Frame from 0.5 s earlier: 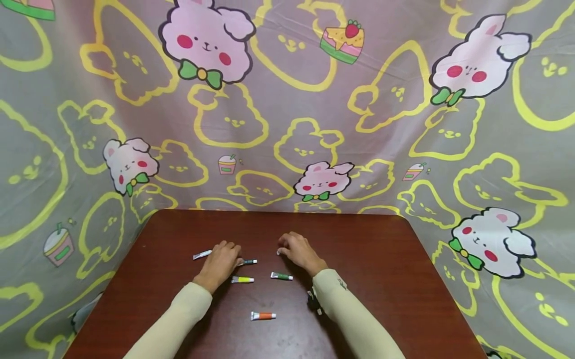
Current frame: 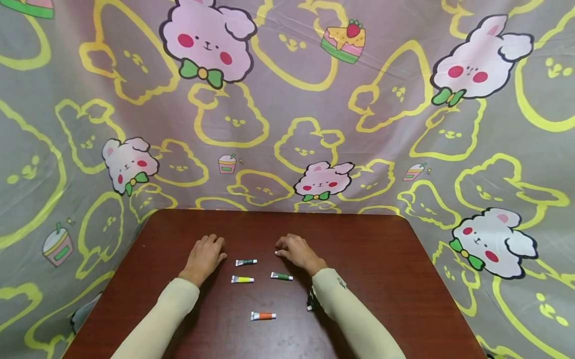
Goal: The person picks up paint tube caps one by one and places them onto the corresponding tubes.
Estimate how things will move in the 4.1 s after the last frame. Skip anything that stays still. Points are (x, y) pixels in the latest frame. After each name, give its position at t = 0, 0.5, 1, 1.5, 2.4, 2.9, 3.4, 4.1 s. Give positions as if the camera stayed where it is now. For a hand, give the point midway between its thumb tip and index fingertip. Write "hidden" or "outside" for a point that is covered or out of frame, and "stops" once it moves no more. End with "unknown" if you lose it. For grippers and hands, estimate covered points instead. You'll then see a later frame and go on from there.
white paint tube: (205, 253) (208, 252) (210, 251) (220, 250) (243, 252) (256, 252) (269, 254) (275, 261)
left hand: (222, 254) (211, 252) (208, 252) (217, 251) (241, 252) (254, 253) (269, 256) (273, 262)
right hand: (275, 251) (275, 252) (278, 247) (276, 243) (276, 250) (277, 256) (279, 261) (277, 266)

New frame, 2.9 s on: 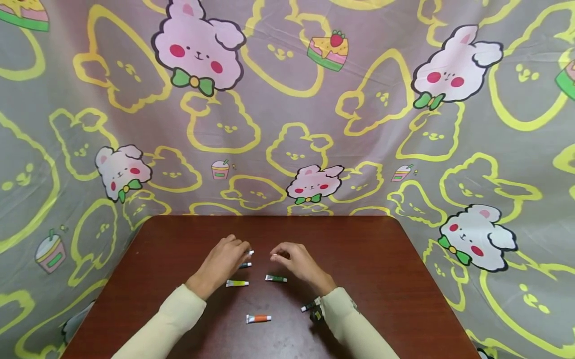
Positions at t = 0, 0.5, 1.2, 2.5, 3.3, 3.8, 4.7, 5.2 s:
white paint tube: (249, 253) (262, 255) (268, 261) (266, 262) (268, 263) (268, 261) (271, 264) (255, 257)
small white tube cap: hidden (274, 262) (273, 265) hidden (271, 262) (272, 261) (274, 263) (259, 255)
left hand: (248, 255) (262, 257) (266, 264) (268, 264) (269, 264) (269, 264) (273, 265) (255, 258)
right hand: (270, 258) (272, 262) (270, 267) (270, 262) (272, 263) (273, 264) (276, 265) (282, 261)

